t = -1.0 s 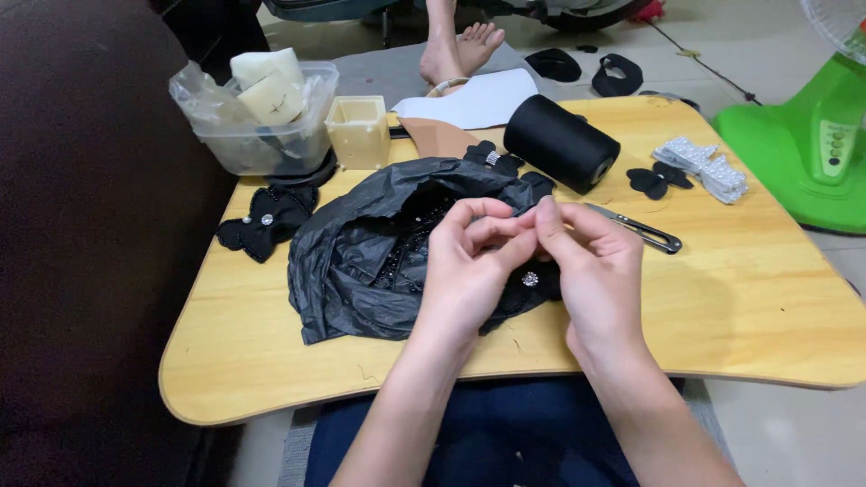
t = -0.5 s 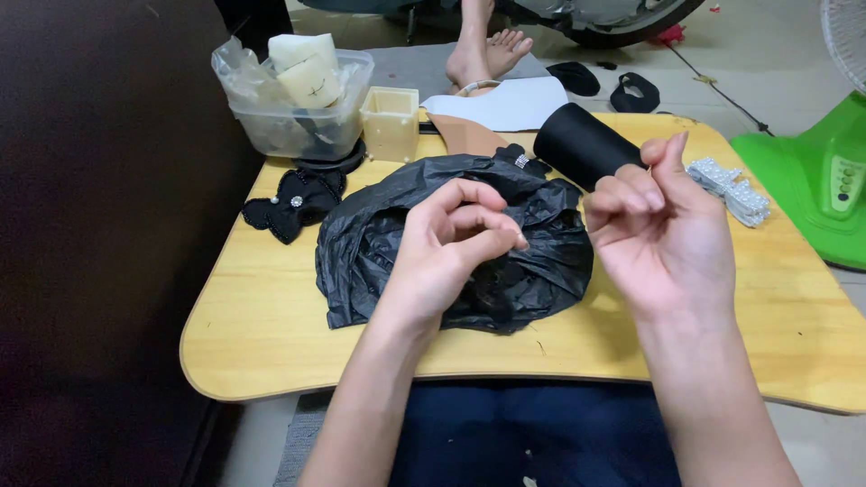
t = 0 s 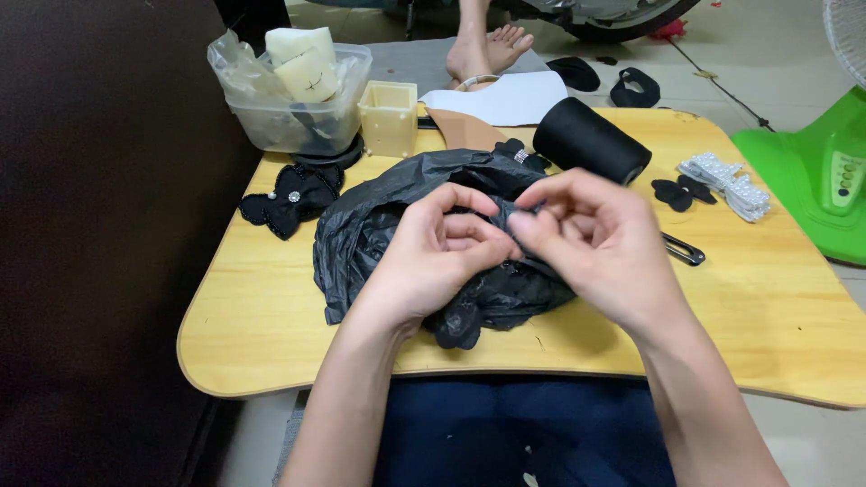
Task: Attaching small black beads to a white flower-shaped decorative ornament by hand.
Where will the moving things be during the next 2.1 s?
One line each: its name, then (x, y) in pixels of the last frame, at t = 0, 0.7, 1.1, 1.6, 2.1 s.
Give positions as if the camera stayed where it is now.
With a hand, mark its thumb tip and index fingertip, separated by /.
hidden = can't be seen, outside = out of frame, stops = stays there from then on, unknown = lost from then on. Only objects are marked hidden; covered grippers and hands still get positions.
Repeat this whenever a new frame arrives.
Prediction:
black fabric flower ornament: (465, 314) (486, 300) (497, 266) (491, 253) (494, 234)
sewing needle with black thread: (511, 206) (513, 236) (509, 239) (532, 226) (523, 232)
left hand: (510, 246)/(496, 216) (509, 227)/(518, 230) (535, 259)/(505, 215) (520, 233)/(524, 213) (513, 234)/(528, 220)
right hand: (513, 223)/(517, 212) (519, 250)/(505, 266) (520, 242)/(514, 254) (546, 232)/(537, 244) (533, 240)/(523, 240)

